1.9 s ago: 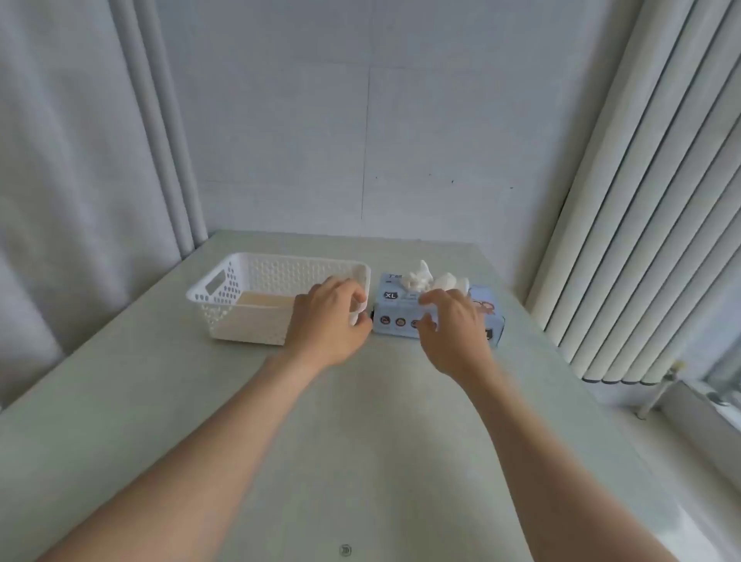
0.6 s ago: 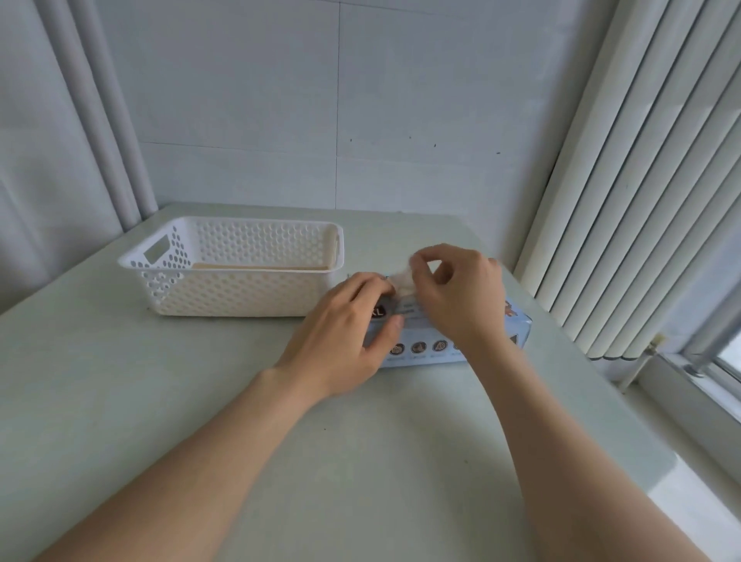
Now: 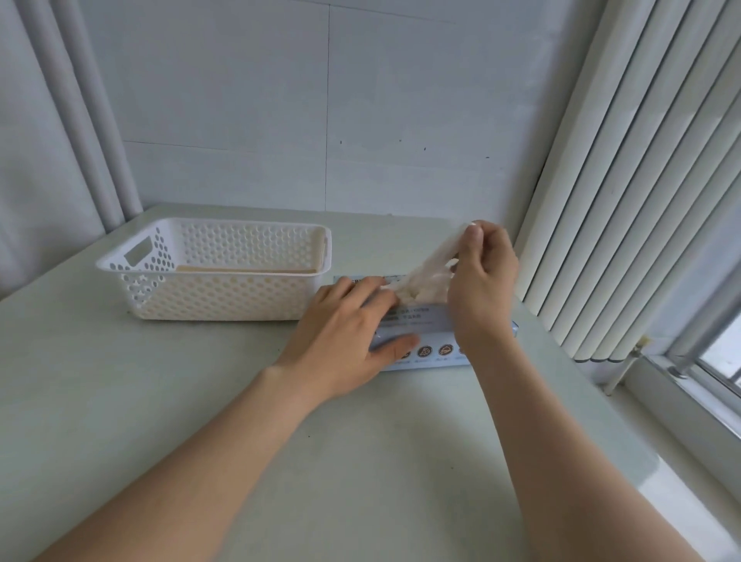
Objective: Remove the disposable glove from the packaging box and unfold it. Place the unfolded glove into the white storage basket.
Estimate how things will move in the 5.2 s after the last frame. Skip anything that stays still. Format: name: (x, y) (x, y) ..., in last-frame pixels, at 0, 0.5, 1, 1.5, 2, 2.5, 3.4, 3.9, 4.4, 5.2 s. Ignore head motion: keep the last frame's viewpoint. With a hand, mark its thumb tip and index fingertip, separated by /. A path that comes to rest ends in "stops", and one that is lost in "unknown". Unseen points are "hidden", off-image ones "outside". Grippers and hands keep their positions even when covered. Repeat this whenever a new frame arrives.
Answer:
white disposable glove: (434, 273) (444, 254) (400, 274) (415, 268) (474, 229) (375, 270) (311, 227) (257, 164) (227, 149) (191, 156)
left hand: (414, 336)/(390, 308) (408, 335)/(394, 285) (384, 303)/(386, 299) (391, 303)/(386, 302) (419, 327)/(392, 300) (354, 258)/(360, 274) (269, 227)/(258, 223) (285, 166)/(299, 165) (247, 167)/(258, 173) (231, 188)/(236, 206)
right hand: (477, 229)/(460, 237) (478, 224)/(452, 234) (416, 260)/(405, 253) (431, 247)/(427, 245) (513, 210)/(508, 212) (393, 271)/(382, 236) (396, 217)/(396, 208) (333, 168)/(324, 164) (322, 195)/(309, 167) (243, 255)/(254, 274)

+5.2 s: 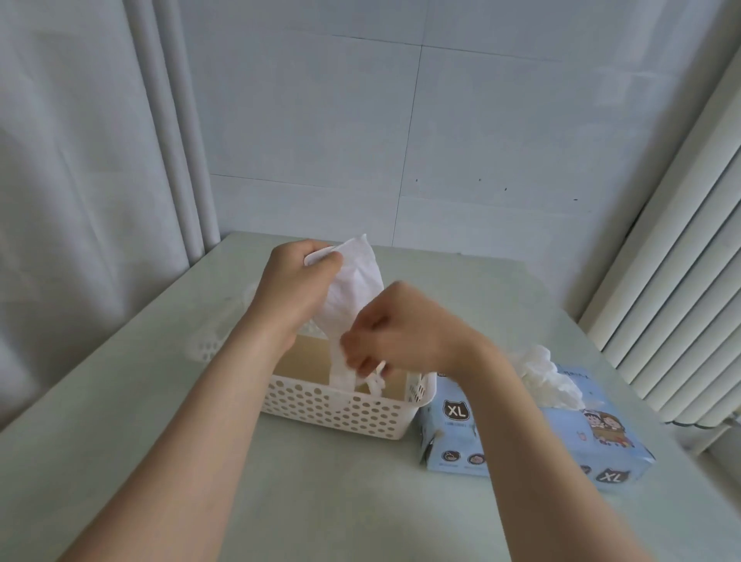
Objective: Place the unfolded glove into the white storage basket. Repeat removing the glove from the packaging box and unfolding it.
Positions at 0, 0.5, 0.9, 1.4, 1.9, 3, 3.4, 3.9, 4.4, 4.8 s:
white disposable glove: (351, 295) (370, 298) (354, 327) (349, 317) (313, 353) (301, 358) (343, 364) stops
left hand: (333, 259)/(333, 274) (347, 229)/(343, 260) (361, 242)/(364, 264) (341, 233)/(327, 246) (287, 304)/(271, 311) (317, 363)/(286, 353) (382, 314)/(374, 332) (424, 339)/(438, 345) (513, 378)/(481, 352) (517, 399)/(472, 358)
right hand: (347, 340)/(356, 359) (386, 259)/(380, 267) (368, 266)/(354, 276) (399, 310)/(386, 318) (369, 323)/(354, 315) (317, 375)/(316, 383) (446, 370)/(433, 352) (444, 413)/(437, 377) (535, 332)/(523, 320) (532, 310)/(512, 313)

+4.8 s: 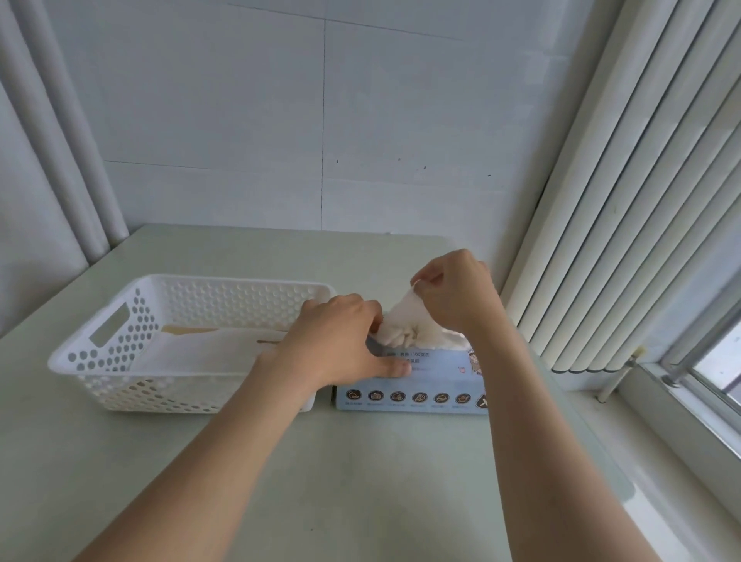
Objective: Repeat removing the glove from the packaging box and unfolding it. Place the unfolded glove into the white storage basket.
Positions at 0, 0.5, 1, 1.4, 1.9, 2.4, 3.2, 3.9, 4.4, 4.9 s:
white disposable glove: (410, 316) (410, 292) (373, 272) (336, 279) (325, 277) (330, 252) (293, 273) (315, 291) (327, 293) (314, 311)
left hand: (413, 366)/(377, 332) (415, 369)/(383, 332) (357, 242)/(365, 269) (303, 227)/(303, 236) (278, 237)/(285, 237) (313, 253)/(305, 247) (250, 213)/(268, 206) (255, 206)/(266, 220) (301, 244)/(307, 267) (291, 235)/(310, 263)
right hand: (430, 282)/(414, 286) (428, 233)/(409, 235) (384, 221)/(371, 231) (335, 269)/(339, 254) (341, 261)/(332, 232) (347, 253)/(339, 236) (299, 244)/(314, 258) (325, 227)/(321, 247) (340, 221)/(337, 233) (312, 243)/(308, 248)

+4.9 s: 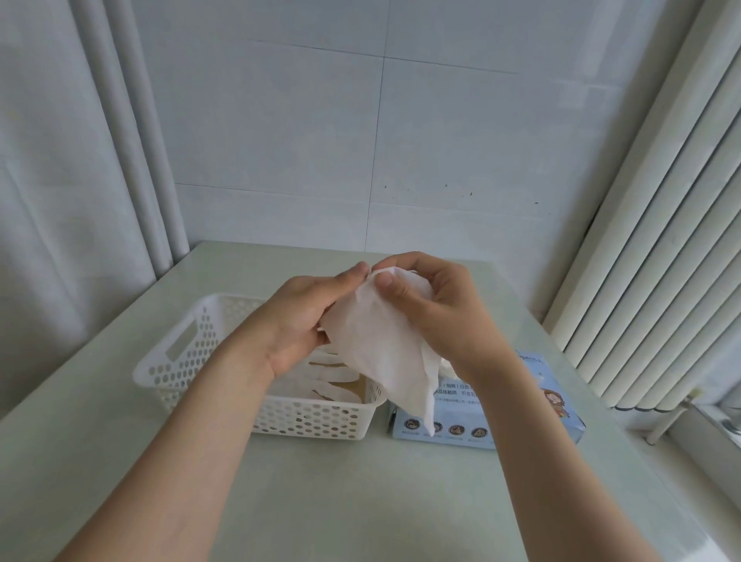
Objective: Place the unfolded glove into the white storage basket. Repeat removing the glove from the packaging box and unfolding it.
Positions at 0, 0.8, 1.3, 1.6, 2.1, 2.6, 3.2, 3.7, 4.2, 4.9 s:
white disposable glove: (384, 342) (318, 347) (279, 366) (277, 362) (291, 364) stops
white disposable glove: hidden hidden hidden hidden hidden hidden (468, 360) (452, 363) (474, 339) (491, 305)
left hand: (365, 267)/(376, 293) (271, 285)/(263, 294) (226, 326)/(222, 321) (236, 342)/(261, 332) (274, 374)/(266, 349) (391, 431)/(382, 369) (453, 381)/(442, 354) (463, 396)/(438, 360) (467, 402)/(447, 355) (473, 389)/(452, 357)
right hand: (385, 276)/(379, 280) (328, 305)/(334, 306) (293, 341)/(317, 322) (294, 372)/(308, 339) (313, 399)/(305, 356) (459, 312)/(427, 318) (495, 351)/(477, 349) (474, 357)/(449, 352) (465, 290)/(473, 314) (521, 230)/(508, 261)

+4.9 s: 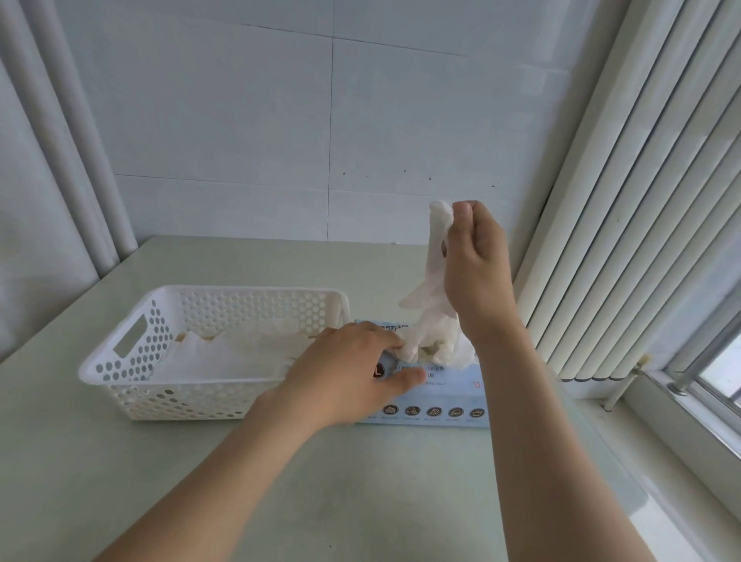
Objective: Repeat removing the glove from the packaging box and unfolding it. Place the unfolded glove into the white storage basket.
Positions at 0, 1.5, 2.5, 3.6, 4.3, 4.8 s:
white disposable glove: (438, 284) (338, 310) (315, 299) (262, 299) (178, 351) (199, 354)
left hand: (423, 367)/(406, 338) (332, 282)/(320, 270) (320, 261)/(316, 252) (248, 234)/(254, 238) (164, 319)/(179, 303) (224, 350)/(232, 338)
right hand: (462, 207)/(451, 239) (363, 275)/(367, 251) (346, 284)/(358, 278) (356, 269)/(357, 259) (262, 328)/(269, 306) (285, 352)/(291, 341)

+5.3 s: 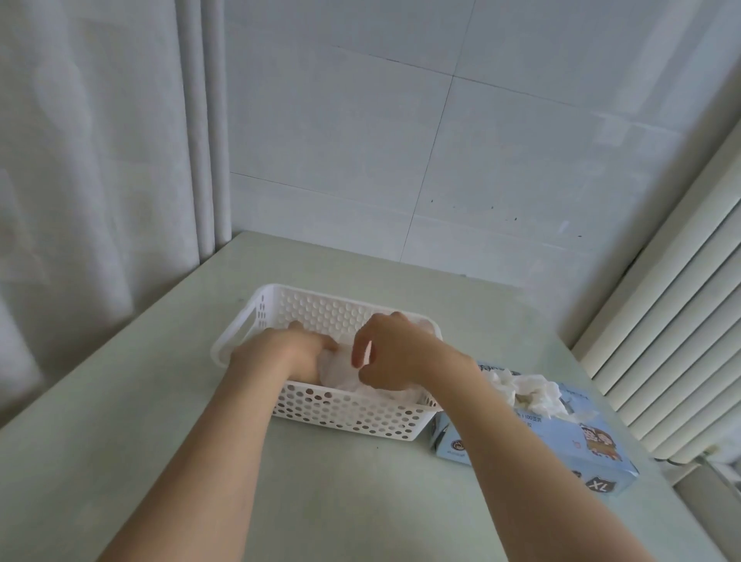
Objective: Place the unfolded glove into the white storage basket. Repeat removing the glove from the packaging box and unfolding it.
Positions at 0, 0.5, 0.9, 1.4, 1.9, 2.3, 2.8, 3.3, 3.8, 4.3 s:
white disposable glove: hidden hidden hidden (511, 383) (567, 368) (526, 351) (451, 330) (441, 318) (431, 333) (427, 342)
left hand: (336, 386)/(342, 353) (354, 339)/(356, 323) (452, 346)/(461, 349) (509, 413)/(481, 382) (509, 412)/(488, 386) (500, 335)/(500, 362) (443, 274)/(457, 283) (420, 263)/(435, 286) (430, 272)/(432, 273) (425, 279)/(425, 306)
right hand: (371, 368)/(358, 364) (360, 368)/(357, 345) (516, 359)/(497, 348) (535, 370)/(530, 371) (641, 332)/(628, 332) (587, 314)/(572, 315) (491, 297)/(469, 272) (476, 273)/(470, 272) (458, 312)/(454, 308) (466, 296)/(455, 307)

